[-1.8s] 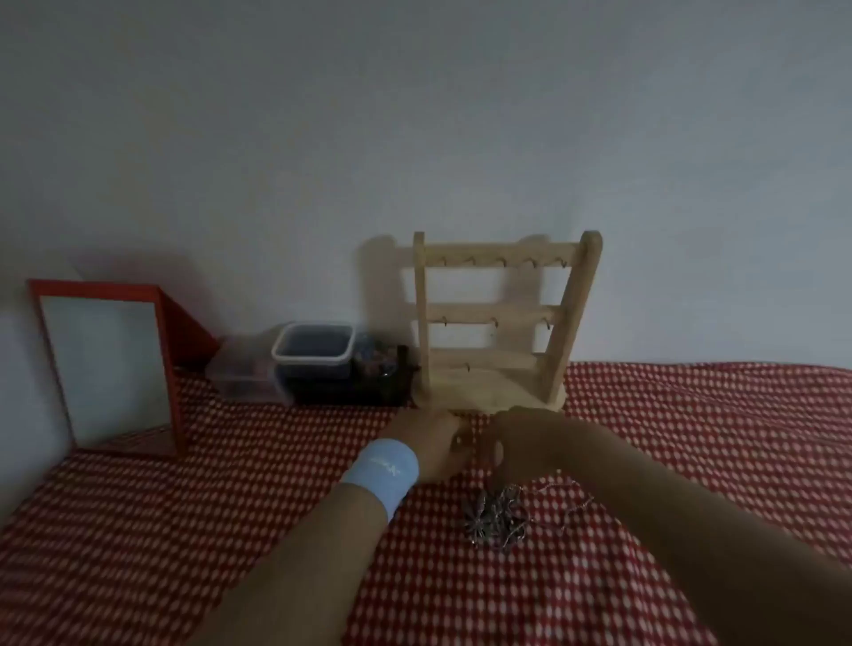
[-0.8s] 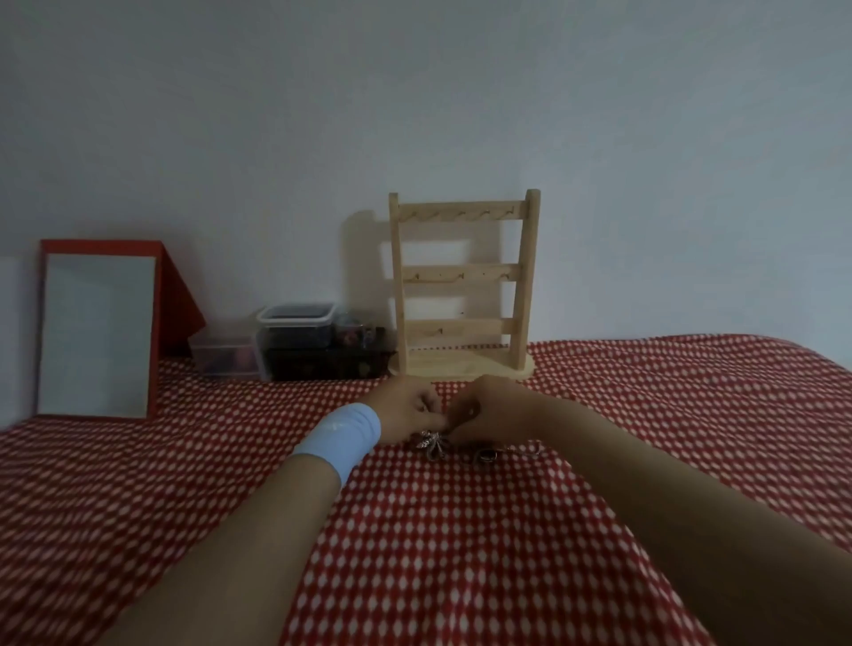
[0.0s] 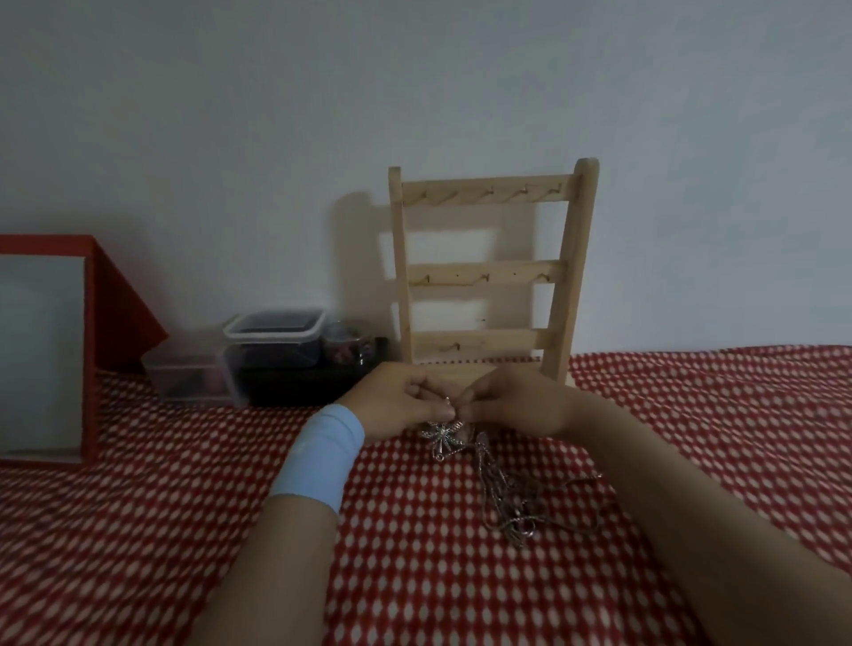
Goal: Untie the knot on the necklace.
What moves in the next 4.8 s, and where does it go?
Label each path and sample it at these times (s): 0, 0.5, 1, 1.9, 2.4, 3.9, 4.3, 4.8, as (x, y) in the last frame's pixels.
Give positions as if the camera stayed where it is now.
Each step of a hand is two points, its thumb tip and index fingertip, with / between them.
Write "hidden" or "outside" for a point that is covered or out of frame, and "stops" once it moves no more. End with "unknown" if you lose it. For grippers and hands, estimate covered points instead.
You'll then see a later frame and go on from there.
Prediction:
tangled silver necklace with pendants: (487, 477) (487, 459) (496, 454) (486, 441) (499, 442) (486, 424) (474, 424) (462, 424)
left hand: (452, 414)/(460, 397) (432, 339)/(435, 334) (388, 418)/(387, 409) (456, 356)/(448, 377) (446, 385)/(438, 392) (449, 367)/(445, 395) (452, 361)/(464, 359) (451, 367)/(457, 373)
right hand: (456, 407)/(450, 419) (449, 377)/(429, 382) (457, 398)/(462, 437) (443, 377)/(440, 390) (459, 385)/(480, 413) (465, 362)/(489, 395) (464, 368)/(462, 390) (455, 348)/(470, 373)

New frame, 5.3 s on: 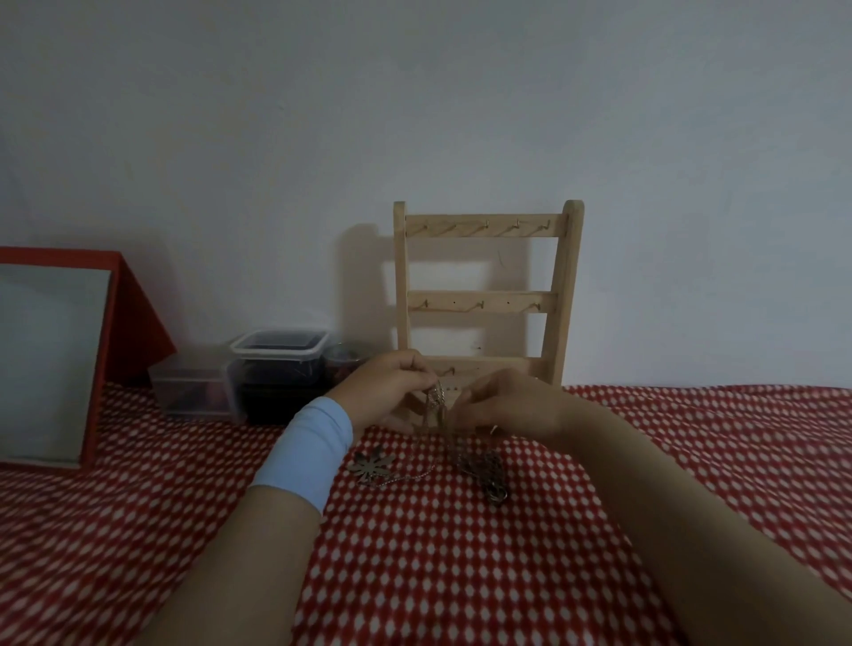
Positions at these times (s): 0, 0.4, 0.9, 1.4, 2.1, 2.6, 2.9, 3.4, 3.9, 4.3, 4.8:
tangled silver necklace with pendants: (450, 450) (451, 443) (470, 428) (455, 432) (437, 465) (447, 452) (444, 458) (438, 467) (435, 464) (456, 456) (427, 444)
left hand: (437, 377)/(439, 386) (447, 361)/(452, 379) (447, 379)/(441, 387) (447, 364)/(439, 385) (451, 384)/(454, 396) (434, 330)/(446, 350) (378, 288)/(398, 300) (423, 415)/(426, 417) (407, 467)/(405, 458) (463, 451)/(455, 456) (453, 363)/(449, 402)
right hand: (444, 414)/(448, 427) (444, 385)/(443, 397) (491, 350)/(484, 368) (473, 378)/(485, 397) (467, 384)/(451, 396) (461, 393)/(464, 387) (477, 420)/(462, 427) (476, 423)/(462, 418) (491, 464)/(468, 452) (478, 450)/(466, 451) (452, 391)/(445, 408)

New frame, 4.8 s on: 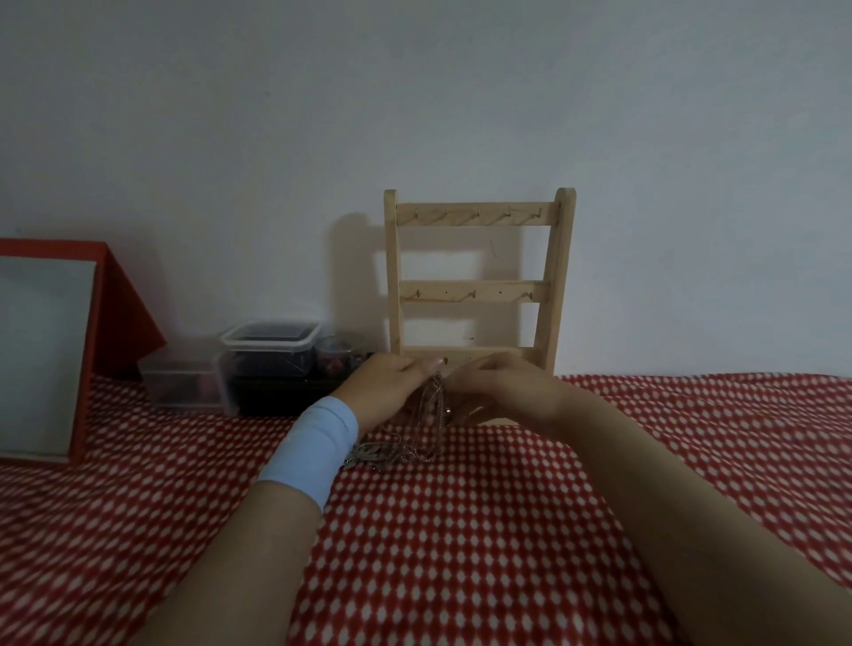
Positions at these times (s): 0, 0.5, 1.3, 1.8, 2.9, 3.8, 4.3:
tangled silver necklace with pendants: (419, 433) (410, 450) (407, 443) (401, 431) (421, 439) (412, 445) (418, 445)
left hand: (445, 353)/(441, 392) (451, 364)/(448, 391) (430, 369)/(436, 396) (419, 341)/(428, 344) (452, 377)/(453, 383) (444, 382)/(447, 384) (437, 391)/(444, 382)
right hand: (445, 380)/(437, 398) (447, 397)/(440, 392) (440, 433)/(428, 424) (418, 409)/(439, 357) (462, 328)/(454, 339) (443, 389)/(449, 397) (457, 373)/(462, 392)

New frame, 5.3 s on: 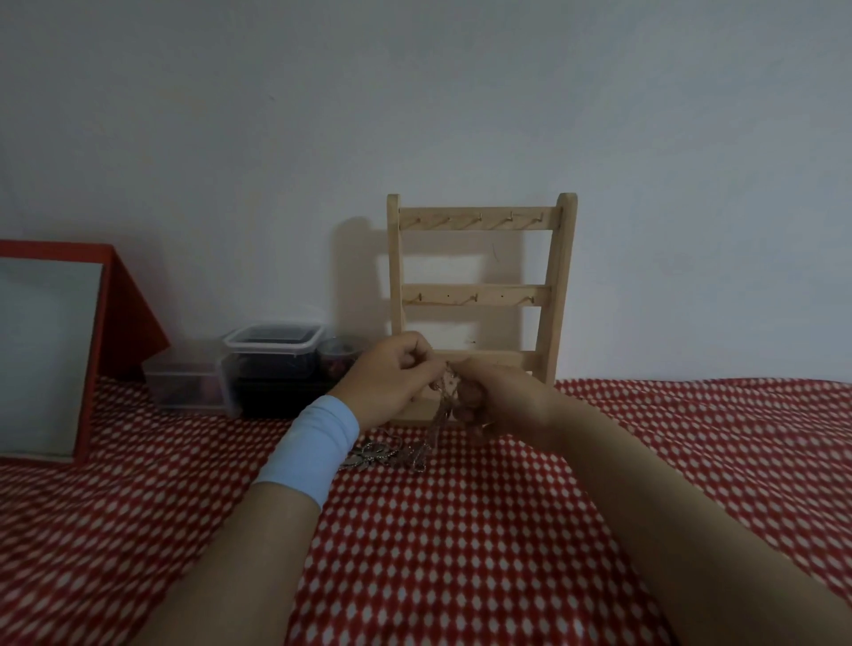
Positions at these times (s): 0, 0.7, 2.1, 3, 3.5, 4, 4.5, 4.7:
tangled silver necklace with pendants: (415, 446) (414, 437) (425, 450) stops
left hand: (446, 359)/(435, 372) (415, 368)/(422, 372) (456, 367)/(462, 389) (452, 389)/(453, 396) (440, 434)/(454, 412) (450, 410)/(459, 390) (441, 387)/(450, 400) (441, 385)/(451, 400)
right hand: (449, 361)/(466, 399) (442, 384)/(456, 401) (453, 393)/(449, 403) (478, 401)/(471, 395) (488, 436)/(483, 437) (459, 397)/(463, 405) (476, 404)/(469, 409) (472, 395)/(470, 402)

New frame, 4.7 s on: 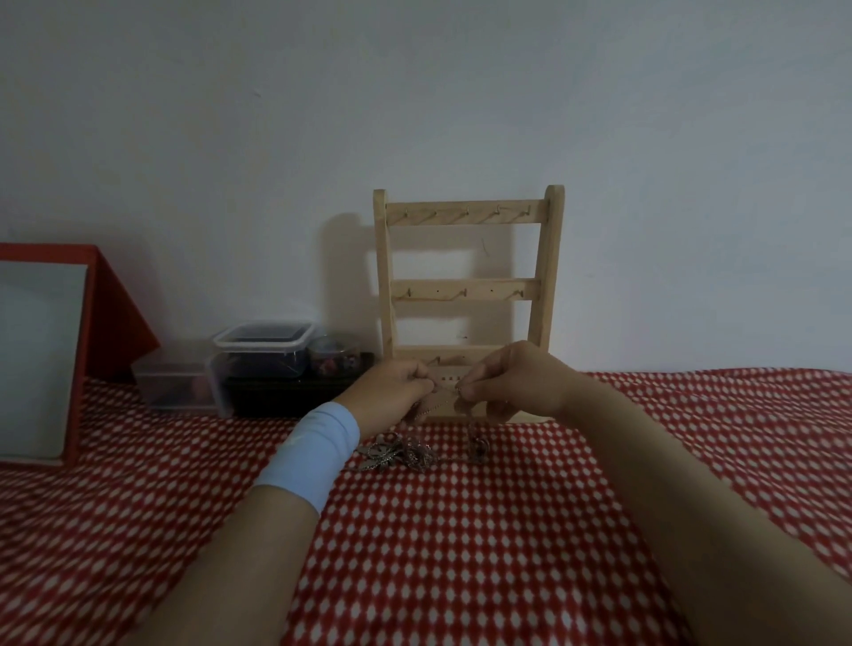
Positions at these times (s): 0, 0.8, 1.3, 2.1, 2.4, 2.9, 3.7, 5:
tangled silver necklace with pendants: (418, 448) (418, 448) (418, 446) (403, 445) stops
left hand: (432, 381)/(442, 396) (450, 383)/(455, 378) (448, 365)/(459, 398) (403, 346)/(406, 356) (388, 337)/(392, 358) (384, 380)/(385, 390) (424, 356)/(427, 368) (424, 354)/(425, 380)
right hand: (463, 390)/(460, 397) (453, 365)/(455, 385) (444, 385)/(443, 402) (465, 395)/(454, 395) (467, 375)/(458, 391) (459, 393)/(455, 402) (449, 365)/(435, 382) (441, 355)/(429, 366)

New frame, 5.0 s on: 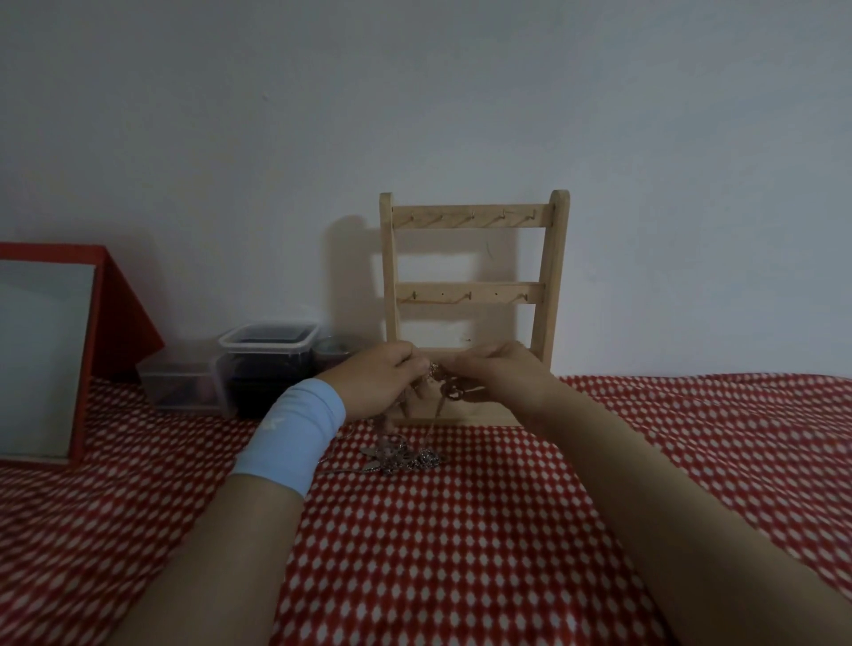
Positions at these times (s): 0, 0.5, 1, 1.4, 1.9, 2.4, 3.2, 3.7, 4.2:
tangled silver necklace with pendants: (406, 450) (406, 451) (402, 449) (401, 449) (401, 448) (425, 488) (429, 457) (414, 464) (417, 462)
left hand: (429, 356)/(429, 382) (414, 343)/(413, 367) (413, 356)/(409, 378) (416, 345)/(425, 365) (406, 345)/(407, 373) (439, 427)/(456, 429) (384, 449)/(377, 443) (369, 424)/(378, 422) (416, 435)/(414, 435)
right hand: (446, 358)/(434, 368) (445, 372)/(438, 382) (464, 377)/(447, 364) (465, 334)/(451, 329) (462, 338)/(448, 338) (492, 463)/(498, 473) (442, 397)/(437, 406) (444, 444)/(427, 450) (416, 439)/(414, 436)

